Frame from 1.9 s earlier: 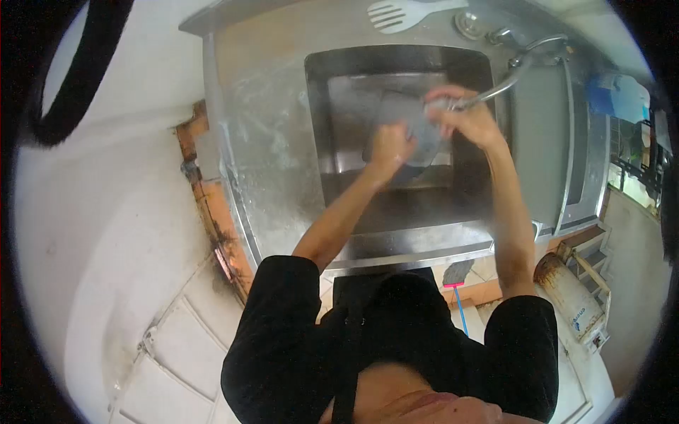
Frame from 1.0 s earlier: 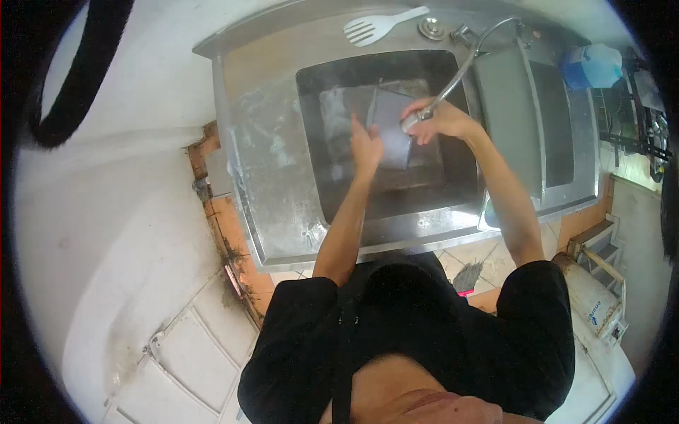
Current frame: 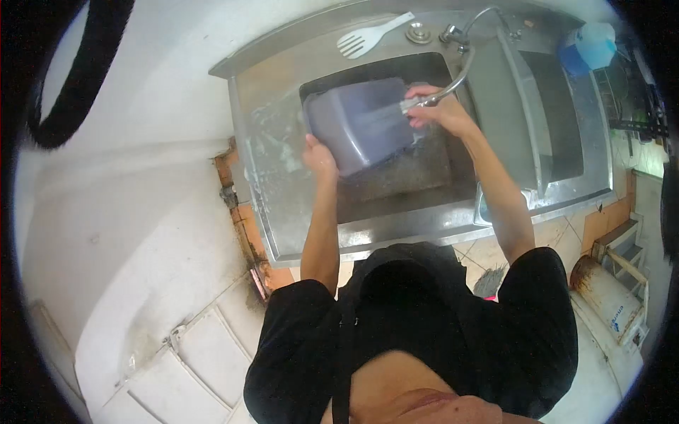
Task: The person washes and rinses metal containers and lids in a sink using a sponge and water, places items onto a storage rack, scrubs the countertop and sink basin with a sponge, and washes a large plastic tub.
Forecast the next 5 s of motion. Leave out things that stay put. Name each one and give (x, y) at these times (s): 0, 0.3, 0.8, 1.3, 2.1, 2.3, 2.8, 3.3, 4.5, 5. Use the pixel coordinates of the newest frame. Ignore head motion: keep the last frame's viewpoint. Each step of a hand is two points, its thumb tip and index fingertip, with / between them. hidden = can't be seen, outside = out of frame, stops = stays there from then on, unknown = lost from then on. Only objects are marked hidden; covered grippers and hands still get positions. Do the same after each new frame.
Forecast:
small purple-gray plastic tub: (359, 125) (367, 132) (385, 121) (387, 129) (384, 136) (378, 127) (380, 132) (408, 128) (383, 120) (392, 123)
flexible metal faucet spray hose: (448, 90) (461, 100) (471, 101) (469, 64) (484, 53) (488, 75) (435, 94) (411, 82) (425, 85) (426, 78)
left hand: (308, 134)/(318, 135) (313, 149)/(323, 142) (341, 148)/(350, 137) (325, 128)/(334, 128) (323, 142)/(341, 139) (325, 145)/(344, 144) (384, 169)/(382, 161) (387, 169)/(386, 160) (373, 155)/(374, 155) (365, 161)/(364, 155)
right hand: (413, 118)/(409, 106) (428, 130)/(426, 118) (443, 135)/(441, 124) (435, 87)/(433, 76) (461, 79)/(458, 69) (462, 109)/(457, 97) (404, 142)/(399, 131) (383, 132)/(376, 125) (389, 127)/(390, 121) (373, 109)/(371, 98)

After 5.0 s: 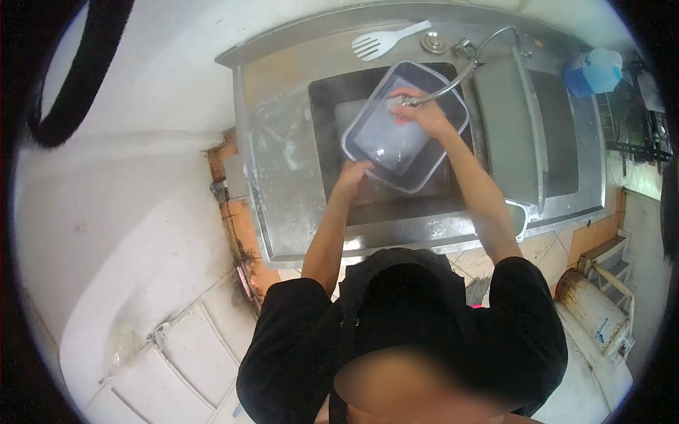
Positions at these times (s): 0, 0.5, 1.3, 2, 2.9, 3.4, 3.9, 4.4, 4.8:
small purple-gray plastic tub: (401, 129) (402, 111) (378, 132) (509, 142) (619, 271) (553, 317) (579, 261) (610, 248) (628, 243)
flexible metal faucet spray hose: (446, 89) (455, 101) (481, 81) (467, 104) stops
left hand: (372, 165)/(370, 159) (360, 152)/(352, 132) (338, 149)/(308, 107) (301, 169)/(307, 128) (562, 294)/(571, 266) (563, 270)/(568, 254) (610, 223)/(608, 217) (620, 208)/(617, 206) (614, 211)/(610, 210)
right hand: (392, 114)/(389, 103) (415, 133)/(412, 121) (434, 92)/(438, 82) (440, 142)/(448, 131) (572, 322)/(573, 303) (538, 338)/(536, 336) (573, 278)/(572, 276) (605, 264)/(602, 264) (623, 256)/(621, 256)

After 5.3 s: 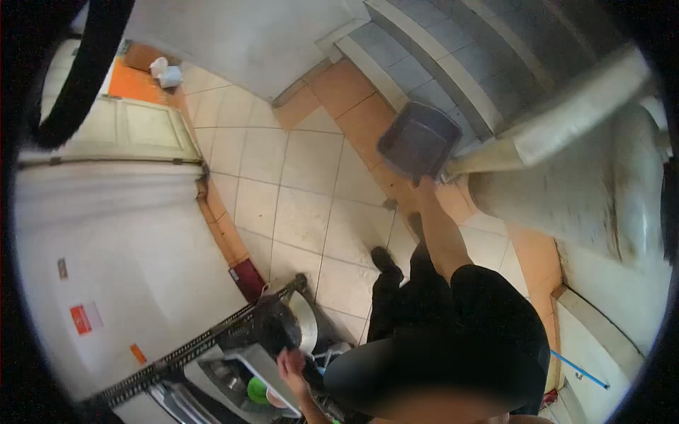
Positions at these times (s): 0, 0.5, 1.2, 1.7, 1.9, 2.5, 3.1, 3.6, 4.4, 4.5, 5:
small purple-gray plastic tub: (419, 141) (432, 127) hidden hidden hidden hidden hidden hidden hidden hidden hidden
left hand: (288, 357)/(288, 350) (386, 380)/(388, 380) (501, 381)/(502, 374) outside outside outside outside outside outside outside outside
right hand: (420, 176)/(421, 179) (426, 161)/(430, 164) (385, 275)/(391, 269) outside outside outside outside outside outside outside outside

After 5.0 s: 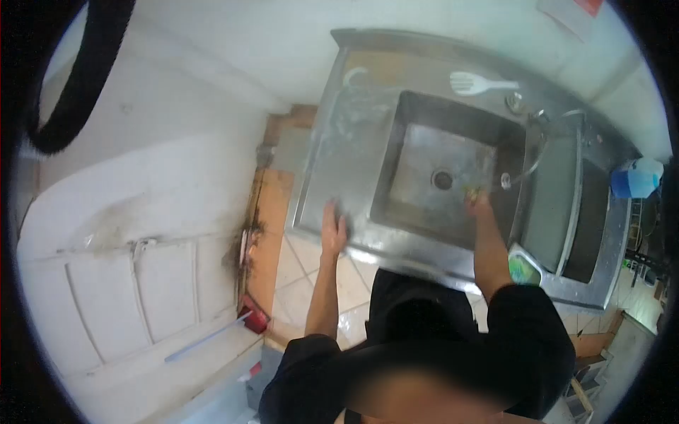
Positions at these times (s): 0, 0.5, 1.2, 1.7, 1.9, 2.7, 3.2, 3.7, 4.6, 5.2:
yellow sponge: (472, 195) (492, 83) (461, 77) (457, 75) (450, 75) (420, 94) (431, 66) (386, 92) (342, 67) (405, 88)
left hand: (339, 217)/(331, 203) (354, 77)/(345, 64) (375, 62)/(362, 50) (381, 62)/(368, 50) (411, 78)/(406, 63) (400, 95)/(406, 81) (384, 64)/(372, 51) (346, 123)/(346, 112) (354, 166)/(344, 150) (405, 144)/(407, 136)
right hand: (476, 183)/(468, 183) (483, 79)/(492, 84) (454, 76)/(458, 65) (453, 81)/(457, 65) (447, 84)/(443, 68) (426, 99)/(411, 88) (432, 71)/(431, 57) (387, 86)/(374, 80) (342, 80)/(339, 68) (416, 89)/(412, 74)

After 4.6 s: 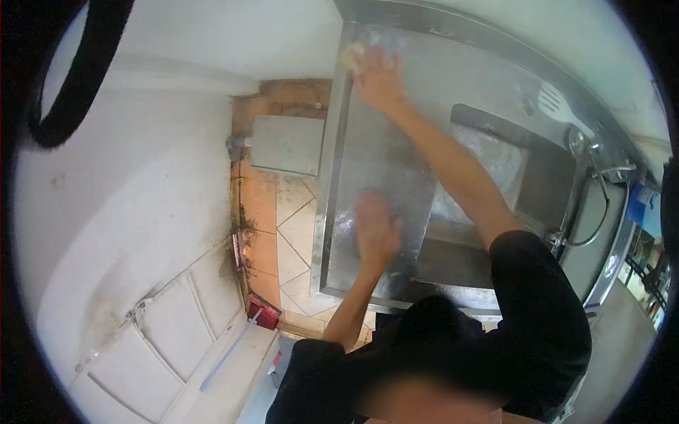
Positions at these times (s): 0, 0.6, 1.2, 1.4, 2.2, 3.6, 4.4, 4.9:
yellow sponge: (354, 57) (473, 112) (461, 57) (499, 85) (518, 187) (545, 217) (525, 217) (520, 211)
white slotted plastic spatula: (561, 109) (561, 109) (561, 109) (561, 109) (561, 109) (497, 214) (464, 201) (464, 201)
left hand: (395, 226)/(380, 204) (458, 188)/(460, 174) (458, 86)/(453, 66) (427, 93)/(425, 69) (536, 124)/(537, 107) (505, 202)/(501, 192) (528, 204)/(532, 212) (534, 194)/(525, 190)
right hand: (361, 84)/(355, 63) (492, 126)/(492, 102) (472, 73)/(467, 55) (502, 89)/(496, 71) (525, 190)/(521, 181) (544, 219)/(542, 212) (533, 219)/(525, 209) (514, 214)/(514, 207)

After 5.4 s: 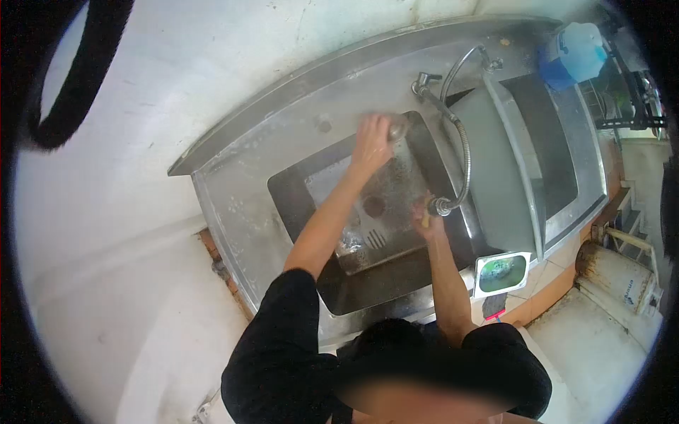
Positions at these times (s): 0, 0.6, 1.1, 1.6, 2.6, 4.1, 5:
yellow sponge: (424, 215) (396, 182) (313, 118) (322, 124) (423, 195) (415, 210) (573, 283)
round metal sink strainer: (395, 127) (256, 257) stops
left hand: (386, 138)/(385, 121) (248, 221)/(220, 221) (281, 145)/(268, 132) (289, 132)/(272, 122) (423, 183)/(431, 186) (407, 186)/(417, 185) (464, 277)/(460, 260)
right hand: (428, 198)/(419, 192) (395, 185)/(400, 180) (331, 118)/(327, 107) (313, 136)/(304, 123) (425, 206)/(427, 202) (416, 208)/(414, 206) (567, 286)/(574, 275)

